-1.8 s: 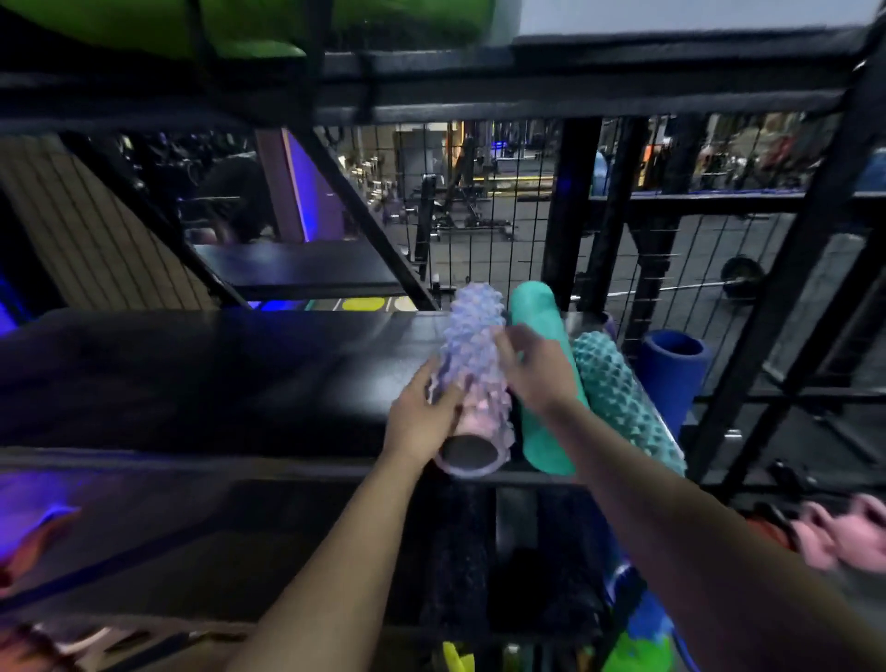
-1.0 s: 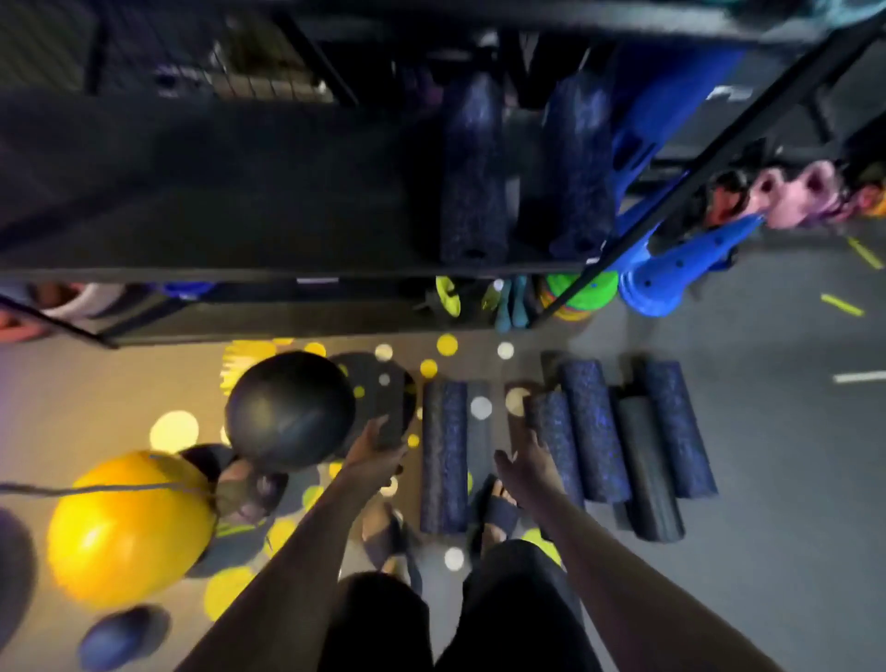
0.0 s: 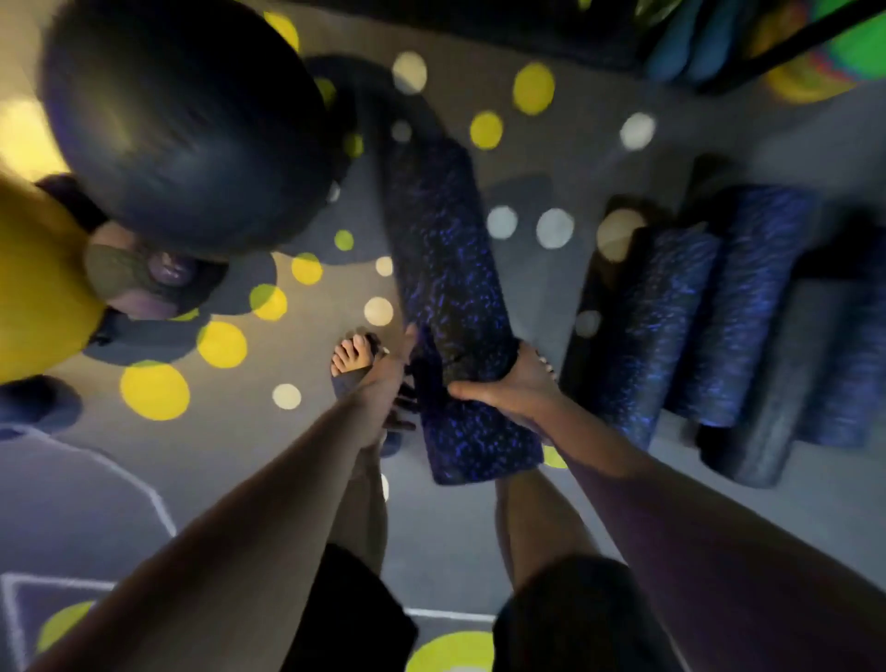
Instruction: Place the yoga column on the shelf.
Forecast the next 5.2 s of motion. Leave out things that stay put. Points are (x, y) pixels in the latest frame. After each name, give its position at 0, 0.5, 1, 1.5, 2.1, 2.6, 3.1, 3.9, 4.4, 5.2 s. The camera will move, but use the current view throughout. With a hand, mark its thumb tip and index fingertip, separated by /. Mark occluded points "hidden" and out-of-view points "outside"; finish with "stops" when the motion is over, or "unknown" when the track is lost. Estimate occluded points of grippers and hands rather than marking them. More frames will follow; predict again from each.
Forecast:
blue-speckled black foam roller: (653, 333) (653, 333) (653, 333) (653, 333) (653, 333) (653, 333) (653, 333) outside hidden hidden

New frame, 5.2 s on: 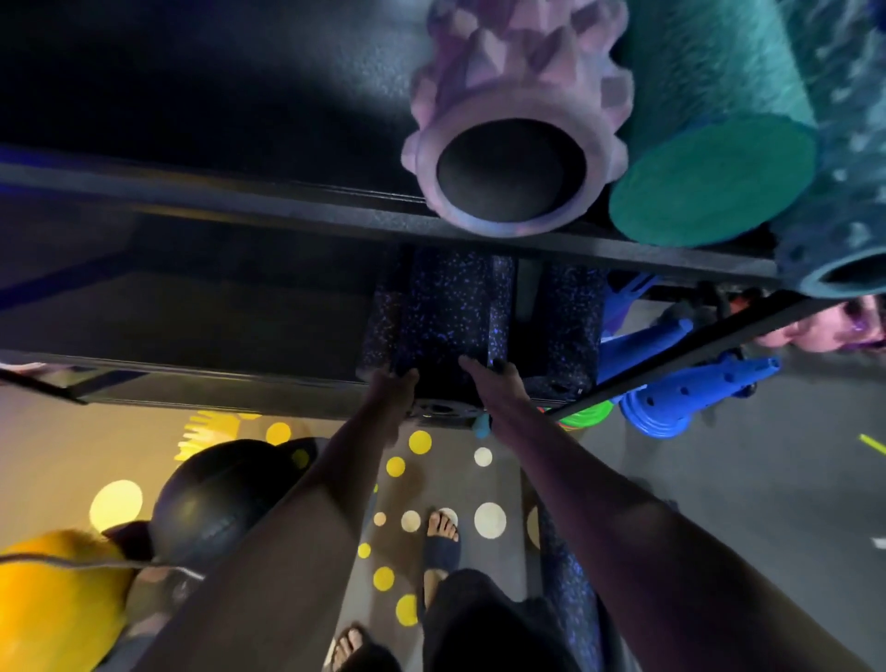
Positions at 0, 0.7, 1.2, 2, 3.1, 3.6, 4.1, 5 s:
blue-speckled black foam roller: (446, 330) (454, 312) stops
blue-speckled black foam roller: (570, 596) (570, 596) (570, 596) (570, 596) (466, 575) (572, 375) (559, 335) hidden
left hand: (417, 375)/(413, 367) (452, 587)/(454, 569) (671, 671)/(660, 658) (594, 638)/(579, 632) (499, 660)/(500, 670) (570, 443)/(555, 426) (570, 404)/(563, 387) outside
right hand: (458, 356)/(470, 365) (531, 631)/(553, 620) outside (628, 667)/(643, 653) outside/(550, 575) (600, 446)/(600, 423) (570, 356)/(584, 357) outside

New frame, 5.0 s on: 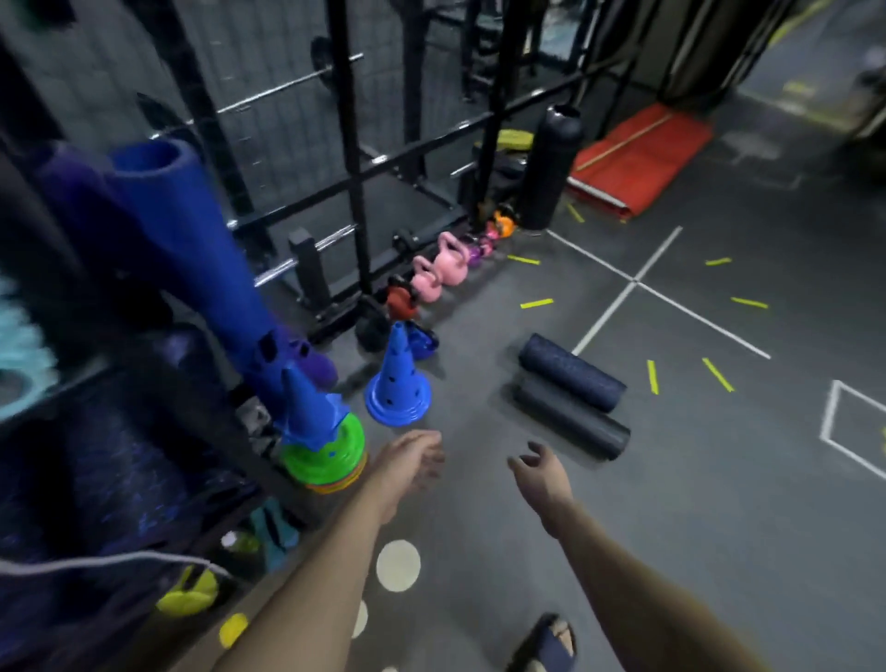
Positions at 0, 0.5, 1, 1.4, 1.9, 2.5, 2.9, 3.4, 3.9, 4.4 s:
blue-speckled black foam roller: (572, 371) (572, 371) (572, 371) (572, 371) (572, 371) (556, 397) (574, 417) (534, 540) (346, 617) (9, 596)
smooth black foam roller: (570, 414) (570, 414) (570, 414) (570, 414) (566, 411) (566, 429) (602, 459) outside outside outside
left hand: (439, 439)/(445, 441) (672, 366)/(666, 365) (673, 311)/(645, 310) (636, 313)/(621, 316) (607, 372)/(588, 398) (601, 392)/(574, 412) (633, 413)/(616, 441) (703, 657)/outside outside outside
right hand: (510, 460)/(528, 446) (732, 416)/(737, 413) (727, 350)/(730, 351) (676, 342)/(676, 344) (610, 375)/(609, 358) (613, 392)/(610, 376) (655, 394)/(629, 384) (720, 545)/(625, 492) outside/(433, 598) outside/(56, 601)

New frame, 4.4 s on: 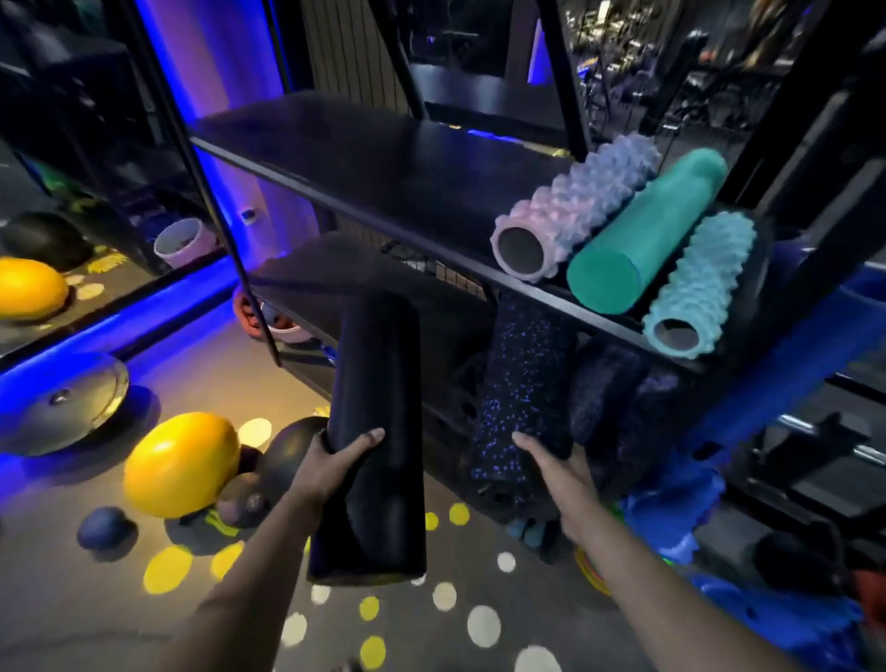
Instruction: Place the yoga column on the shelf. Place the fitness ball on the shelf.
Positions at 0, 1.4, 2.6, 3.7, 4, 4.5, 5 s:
blue-speckled black foam roller: hidden (489, 369) (472, 346) hidden hidden hidden hidden
blue-speckled black foam roller: (523, 395) (571, 424) stops
smooth black foam roller: (374, 436) (436, 375) (425, 337) (359, 299) stops
left hand: (381, 431)/(358, 432) (413, 338)/(399, 349) (383, 336)/(389, 328) (169, 363)/(175, 356) (176, 344)/(185, 338) (231, 430)/(230, 432) (286, 347)/(278, 341)
right hand: (513, 436)/(547, 426) (455, 367)/(468, 362) (424, 350)/(440, 346) (239, 357)/(252, 355) (220, 350)/(233, 348) (286, 424)/(308, 419) (314, 357)/(325, 358)

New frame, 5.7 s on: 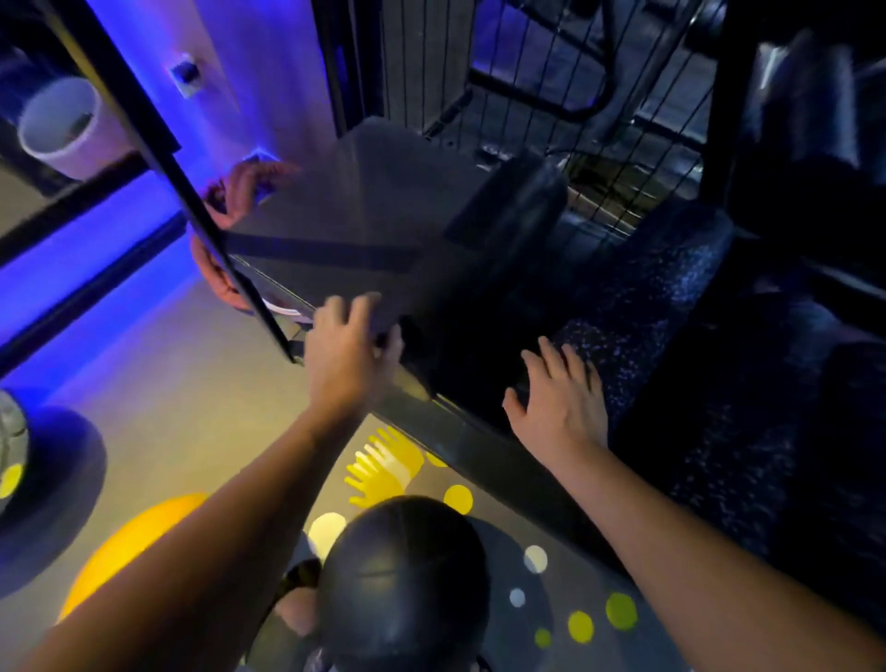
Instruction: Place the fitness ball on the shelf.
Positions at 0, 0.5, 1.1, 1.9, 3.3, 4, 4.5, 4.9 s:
smooth black foam roller: (464, 263) (583, 322) (586, 350) (866, 426) hidden hidden hidden hidden
blue-speckled black foam roller: (640, 305) (697, 340) (736, 371) (772, 383) hidden hidden hidden hidden
large black medicine ball: (403, 585) (403, 585) (403, 585) (403, 585) (401, 587) (263, 586) (440, 307) (519, 260)
left hand: (398, 328)/(376, 297) (556, 433)/(513, 334) (592, 472)/(517, 366) (724, 510)/(680, 436) (328, 571)/(323, 579) (147, 445)/(184, 438) (363, 261)/(352, 224) (484, 430)/(495, 342)
right hand: (509, 389)/(527, 348) (595, 425)/(643, 378) (674, 450)/(699, 411) outside (456, 532)/(479, 545) (394, 549)/(378, 555) (537, 218)/(560, 277) (599, 332)/(584, 246)

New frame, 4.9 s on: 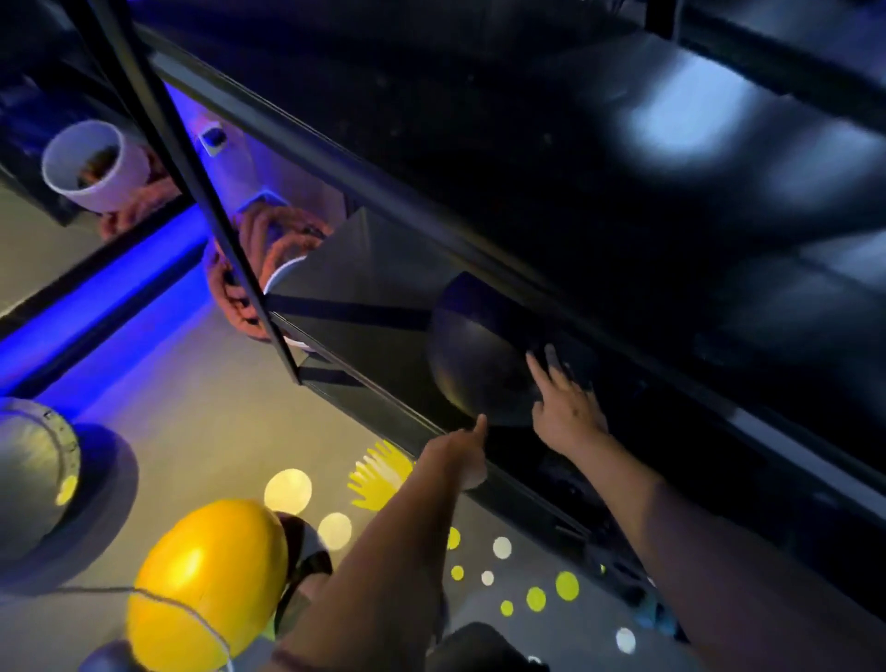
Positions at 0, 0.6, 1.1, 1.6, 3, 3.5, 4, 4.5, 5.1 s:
large black medicine ball: (496, 349) (475, 365) stops
large yellow medicine ball: (208, 589) (208, 589) (208, 589) (219, 580) (372, 300) stops
small black and maroon medicine ball: (307, 617) (307, 617) (307, 617) (307, 617) (307, 617) (307, 617) (306, 614) (257, 595) outside
left hand: (474, 463)/(481, 407) (110, 651)/(124, 606) (30, 628)/(26, 623) (131, 619)/(156, 609) (199, 432)/(201, 411) (117, 628)/(125, 619) (260, 613)/(269, 619) (211, 570)/(233, 578) outside
right hand: (541, 405)/(534, 353) (372, 514)/(381, 502) (151, 577)/(199, 556) (215, 506)/(253, 513) (307, 391)/(331, 387) (207, 616)/(242, 598) (304, 565)/(333, 578) (260, 551)/(269, 566) outside

